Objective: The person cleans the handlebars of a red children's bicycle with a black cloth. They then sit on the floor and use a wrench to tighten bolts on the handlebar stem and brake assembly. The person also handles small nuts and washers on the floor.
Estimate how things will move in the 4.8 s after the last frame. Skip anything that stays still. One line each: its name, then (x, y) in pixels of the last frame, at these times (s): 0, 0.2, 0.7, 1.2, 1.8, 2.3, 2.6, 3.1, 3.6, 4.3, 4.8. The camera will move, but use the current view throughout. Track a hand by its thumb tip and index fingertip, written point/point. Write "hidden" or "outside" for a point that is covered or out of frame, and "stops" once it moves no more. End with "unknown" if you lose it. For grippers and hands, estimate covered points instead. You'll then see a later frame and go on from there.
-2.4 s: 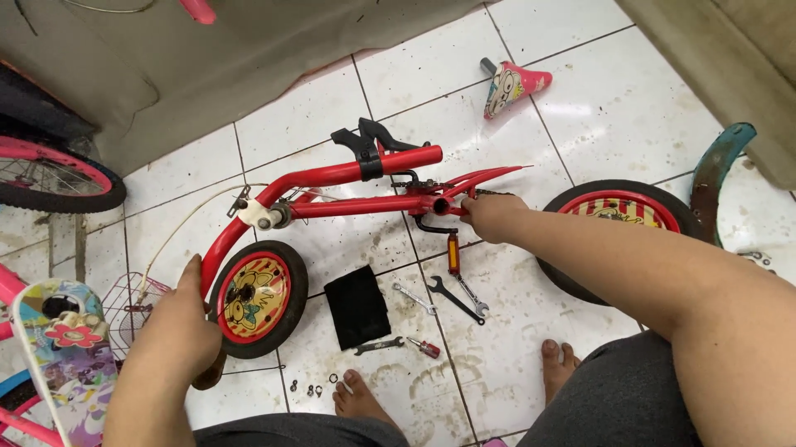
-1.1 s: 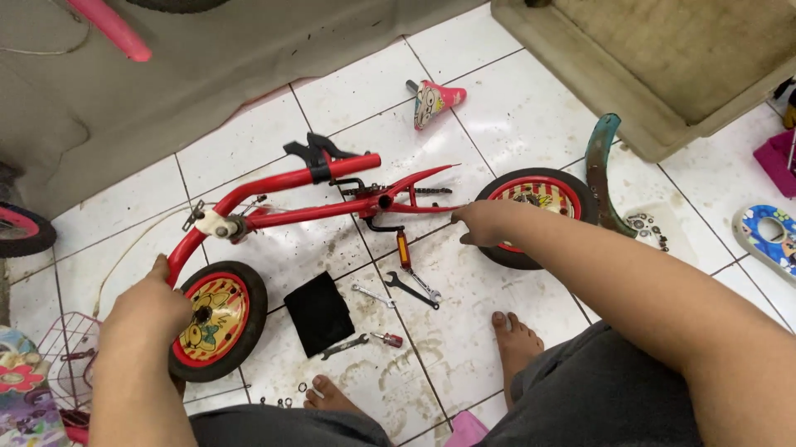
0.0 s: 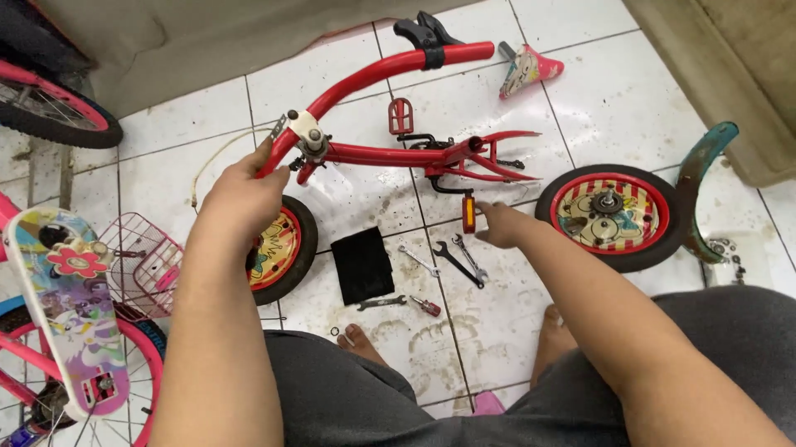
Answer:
red children's bicycle frame with handlebars: (373, 155) (375, 156) (370, 153) (357, 154) (398, 140) (383, 147) (370, 158) (364, 163) (371, 164) (368, 158) (363, 155)
left hand: (284, 175)/(268, 152) (295, 180)/(271, 155) (311, 180)/(275, 167) (320, 140)/(296, 151) (391, 128)/(355, 127) (350, 130)/(346, 128) (293, 162)/(294, 147) (301, 186)/(322, 188) (300, 177)/(314, 174) (293, 166)/(304, 176) (417, 208)/(406, 171)
right hand: (477, 235)/(478, 207) (467, 231)/(472, 201) (442, 223)/(450, 203) (339, 182)/(332, 194) (416, 112)/(376, 140) (400, 165)/(393, 141) (411, 158)/(402, 143) (422, 161)/(408, 140) (436, 156)/(424, 140) (427, 148)/(417, 128) (424, 149)/(413, 134)

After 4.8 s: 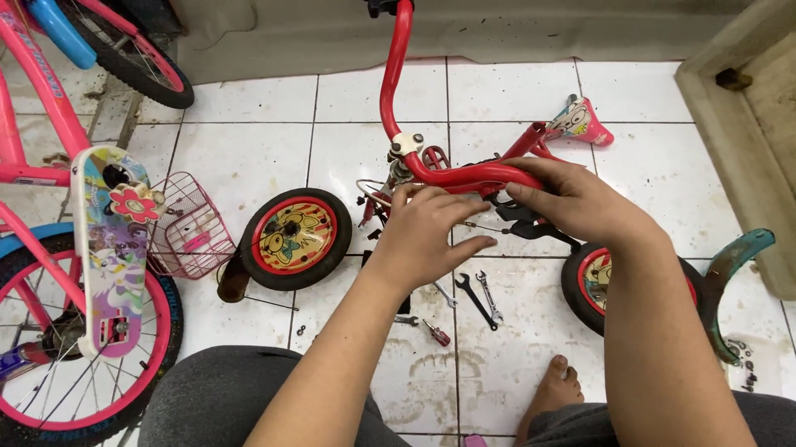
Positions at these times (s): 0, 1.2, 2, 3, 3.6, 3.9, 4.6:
left hand: (492, 244)/(487, 206) (477, 214)/(480, 197) (492, 231)/(484, 226) (476, 200)/(480, 187) (470, 207)/(484, 183) (448, 202)/(459, 188) (460, 197)/(475, 189)
right hand: (513, 191)/(499, 172) (502, 246)/(492, 162) (500, 242)/(489, 161) (503, 233)/(490, 168) (500, 237)/(487, 160) stops

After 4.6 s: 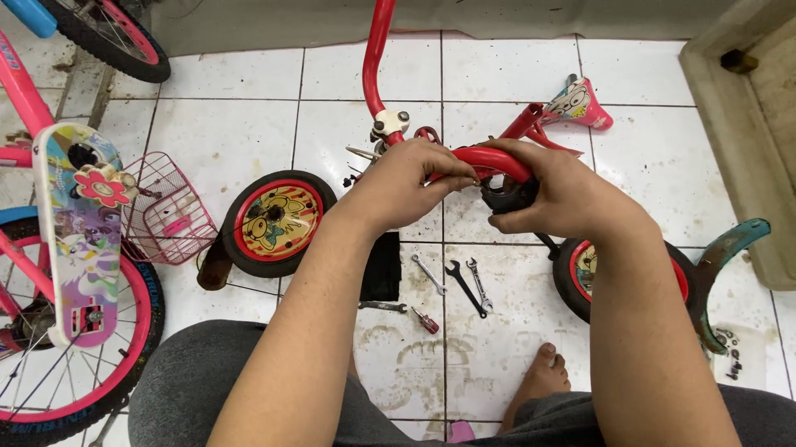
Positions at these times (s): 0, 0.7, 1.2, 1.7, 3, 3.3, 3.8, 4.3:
red children's bicycle frame with handlebars: (458, 159) (461, 159) (466, 161) (468, 160) (475, 160) (481, 159) (468, 155) (437, 160)
left hand: (462, 186)/(479, 177) (464, 185)/(480, 182) (465, 190)/(478, 196) (462, 194)/(483, 190) (478, 169)/(470, 176) (483, 174)/(468, 179) (475, 171)/(461, 173) (428, 162)/(438, 178)
right hand: (504, 231)/(491, 148) (503, 231)/(484, 151) (503, 233)/(485, 151) (502, 231)/(483, 150) (498, 233)/(481, 151) (506, 235)/(488, 152) (488, 224)/(472, 149) (489, 228)/(477, 154)

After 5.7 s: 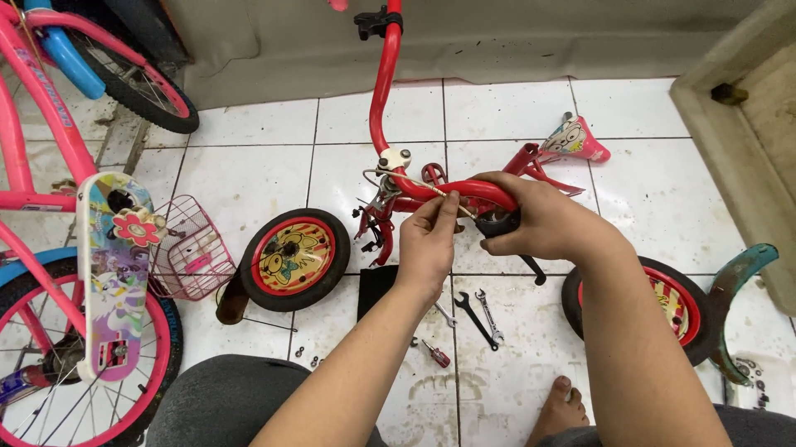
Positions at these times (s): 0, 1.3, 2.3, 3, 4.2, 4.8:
left hand: (453, 196)/(464, 203) (452, 184)/(467, 197) (456, 179)/(463, 192) (453, 178)/(462, 189) (463, 178)/(472, 205) (403, 236)/(388, 231)
right hand: (497, 253)/(482, 185) (507, 260)/(498, 169) (513, 258)/(507, 196) (469, 250)/(499, 210) (493, 224)/(504, 185) (491, 180)/(503, 141)

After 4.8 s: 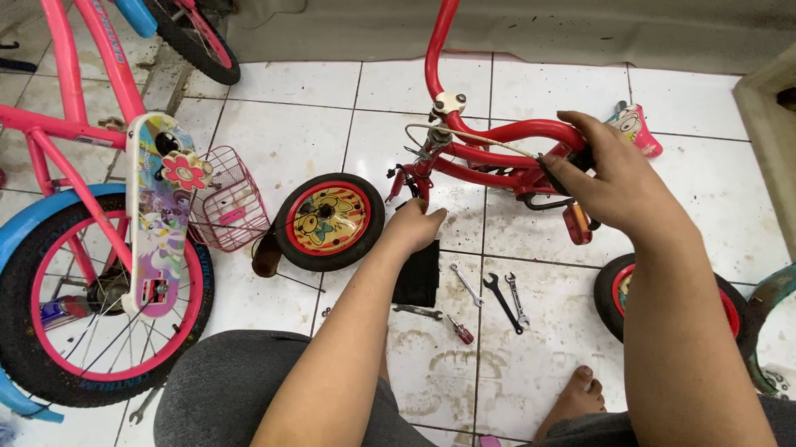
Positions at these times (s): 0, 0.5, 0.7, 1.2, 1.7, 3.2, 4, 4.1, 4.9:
red children's bicycle frame with handlebars: (483, 161) (477, 166) (473, 170) (478, 168) (483, 161) (475, 162) (473, 168) (471, 169) (497, 175)
left hand: (441, 213)/(423, 208) (414, 238)/(396, 229) (421, 211)/(408, 207) (416, 164)/(401, 160) (428, 156)/(410, 157) (409, 215)/(396, 213) (389, 257)/(378, 244) (391, 255)/(380, 243) (547, 200)/(548, 191)
right hand: (551, 161)/(567, 121) (525, 166)/(555, 124) (521, 166)/(555, 126) (515, 172)/(531, 135) (533, 158)/(516, 124) (490, 155)/(489, 145) (497, 160)/(486, 127) (496, 166)/(479, 123) (446, 147)/(462, 120)

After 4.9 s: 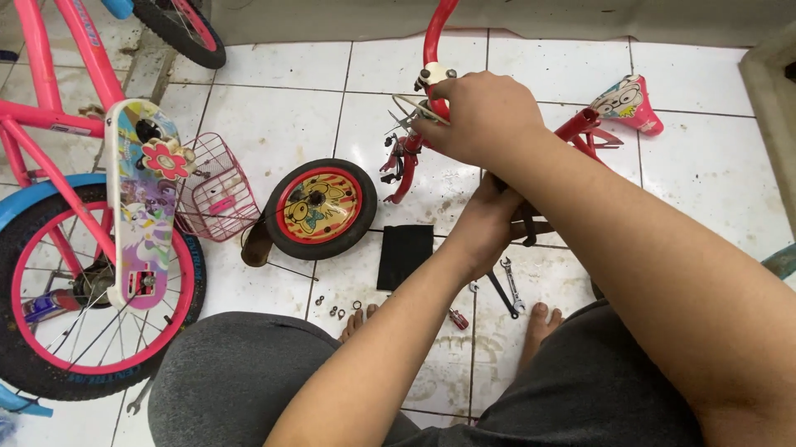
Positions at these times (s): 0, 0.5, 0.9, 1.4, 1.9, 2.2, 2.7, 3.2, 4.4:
red children's bicycle frame with handlebars: (479, 155) (488, 131) (489, 136) (489, 135) (493, 138) (501, 139) (529, 134) (528, 131) (520, 130)
small wheel with red-and-yellow striped disc: (608, 283) (608, 283) (608, 283) (608, 283) (608, 283) (608, 283) (707, 294) (684, 259) (655, 223)
left hand: (529, 180)/(532, 170) (480, 111)/(504, 115) (481, 109)/(494, 130) (477, 121)/(484, 137) (469, 129)/(459, 131) (477, 128)/(470, 129) (484, 119)/(481, 120) (473, 122)/(477, 121) (479, 147)/(478, 139)
right hand: (425, 127)/(442, 97) (536, 81)/(516, 98) (549, 108)/(540, 129) (555, 139)/(553, 150) (548, 245)/(548, 229) (573, 285)/(580, 255) (620, 310)/(623, 290) (576, 280)/(578, 253) (541, 260)/(553, 233)

